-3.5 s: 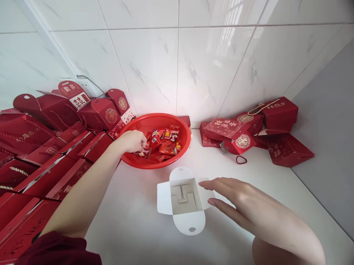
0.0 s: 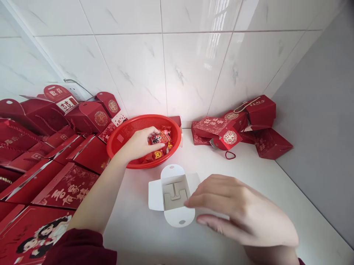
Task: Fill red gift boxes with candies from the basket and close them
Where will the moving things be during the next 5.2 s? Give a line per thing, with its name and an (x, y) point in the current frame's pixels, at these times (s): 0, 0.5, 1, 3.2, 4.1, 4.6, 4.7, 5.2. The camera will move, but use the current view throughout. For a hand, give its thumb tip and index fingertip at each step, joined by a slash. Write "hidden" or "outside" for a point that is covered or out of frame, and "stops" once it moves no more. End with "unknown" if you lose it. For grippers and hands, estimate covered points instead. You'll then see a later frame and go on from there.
red gift box with rounded flaps: (176, 194) (176, 194) (180, 202) (171, 202) stops
small red wrapped candy: (157, 139) (177, 201) stops
large red candy packet: hidden hidden hidden hidden (161, 175) (163, 179) (163, 181) (170, 177)
left hand: (165, 146)/(160, 138) (167, 174)/(168, 173) (184, 235)/(189, 183) outside (152, 174)/(160, 166) (151, 171)/(155, 174) (150, 171)/(151, 177) (152, 172)/(156, 172)
right hand: (204, 221)/(188, 211) (200, 195)/(188, 189) (161, 139)/(164, 140) (154, 134)/(156, 132) (161, 168)/(164, 172) (164, 171)/(169, 176) (164, 172)/(169, 178) (171, 168)/(177, 176)

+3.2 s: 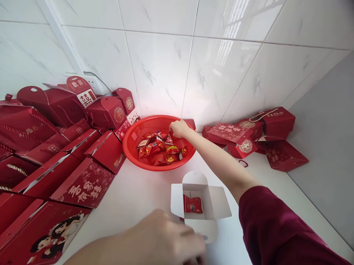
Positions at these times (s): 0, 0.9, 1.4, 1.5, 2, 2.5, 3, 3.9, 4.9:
red gift box with rounded flaps: (197, 205) (197, 205) (197, 205) (197, 205) (197, 205) (197, 205) (202, 205) (197, 201) (173, 213)
large red candy packet: hidden (191, 178) (192, 181) (192, 183) (200, 181) (198, 202) (198, 202) hidden hidden
left hand: outside (187, 176)/(192, 168) (186, 173)/(187, 176) (185, 173)/(184, 178) (187, 174)/(188, 173) (172, 185)/(167, 194) (187, 217)/(187, 183) (187, 201)/(186, 183) (171, 223)/(175, 198)
right hand: (170, 134)/(171, 132) (202, 171)/(201, 175) (202, 174)/(205, 180) (202, 175)/(205, 182) (209, 172)/(213, 180) (235, 183)/(231, 181) (233, 230)/(229, 216) (208, 204)/(216, 182) (200, 232)/(191, 213)

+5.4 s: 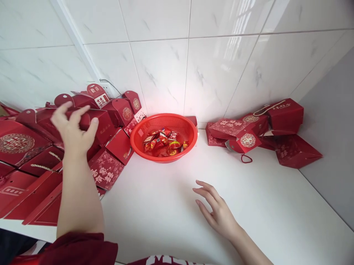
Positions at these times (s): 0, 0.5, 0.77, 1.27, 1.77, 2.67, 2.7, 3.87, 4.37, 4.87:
red gift box with rounded flaps: (101, 125) (107, 126) (109, 126) (108, 122) (104, 120) stops
red floral gift bag: (296, 152) (296, 152) (296, 152) (296, 152) (296, 152) (299, 147) (299, 147) (308, 166) (289, 177) (203, 182)
left hand: (101, 122)/(88, 109) (106, 124)/(100, 113) (110, 121)/(95, 109) (114, 120)/(93, 111) (136, 133)/(111, 114) (197, 201)/(205, 185) (197, 201)/(205, 185) (197, 200)/(205, 185) (197, 199)/(202, 184) (183, 185)/(185, 170)
right hand: (202, 202)/(194, 192) (200, 201)/(192, 194) (201, 201)/(193, 194) (201, 199)/(193, 193) (199, 198)/(192, 192) (266, 156)/(282, 147) (266, 156)/(282, 145) (299, 169)/(350, 176) (311, 175)/(312, 179) (214, 184)/(217, 171)

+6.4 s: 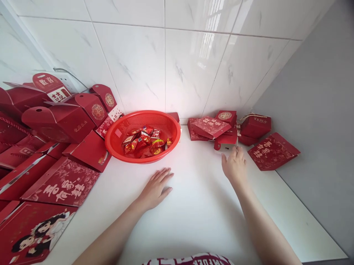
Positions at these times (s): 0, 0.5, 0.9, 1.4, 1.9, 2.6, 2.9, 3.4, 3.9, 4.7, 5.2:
red gift box with cord handles: (227, 141) (201, 168) (191, 172) (167, 185) (163, 185) (165, 183) (168, 179) (171, 176) (176, 181) (170, 168) (169, 166)
left hand: (171, 188)/(175, 175) (168, 185)/(173, 175) (162, 174)/(166, 170) (168, 181)/(155, 191) (158, 183)/(150, 192) (155, 185)/(149, 194) (160, 180)/(153, 188) (175, 201)/(174, 173) (177, 205)/(173, 168) (175, 202)/(167, 163) (175, 201)/(161, 160)
right hand: (224, 154)/(234, 147) (215, 158)/(210, 155) (198, 164)/(194, 159) (193, 172)/(186, 171) (175, 187)/(181, 191) (183, 185)/(188, 196) (183, 178)/(190, 189) (173, 198)/(178, 203) (181, 181)/(169, 175) (180, 159)/(171, 171) (178, 157)/(174, 170)

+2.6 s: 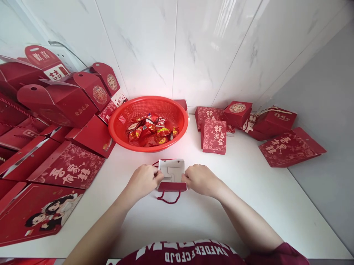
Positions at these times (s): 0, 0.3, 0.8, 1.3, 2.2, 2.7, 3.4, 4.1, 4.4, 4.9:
red gift box with cord handles: (172, 176) (175, 172) (178, 171) (184, 177) (179, 172) (178, 171) (179, 171) (177, 171) stops
left hand: (159, 174)/(153, 183) (164, 170)/(157, 177) (179, 192)/(179, 164) (181, 195)/(179, 158) (179, 192)/(172, 153) (179, 191)/(166, 150) (179, 189)/(168, 149) (175, 193)/(167, 151) (158, 183)/(158, 155) (148, 142)/(143, 141)
right hand: (187, 176)/(192, 187) (188, 169)/(194, 181) (177, 188)/(182, 193) (187, 173)/(175, 166) (185, 150)/(176, 161) (184, 147)/(178, 160) (185, 148)/(179, 159) (202, 151)/(191, 155) (202, 160)/(199, 166) (196, 161)/(192, 168)

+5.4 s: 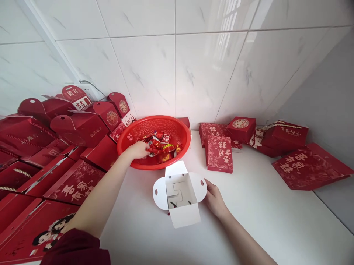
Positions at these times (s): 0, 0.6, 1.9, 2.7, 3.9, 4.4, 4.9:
orange-red candy packet: hidden hidden hidden (148, 137) (176, 163) (179, 162) (179, 193)
right hand: (200, 181)/(197, 190) (198, 184)/(199, 193) (198, 186)/(202, 194) (198, 186)/(201, 195) (177, 178)/(177, 176) (178, 174)/(177, 169) (189, 177)/(188, 179)

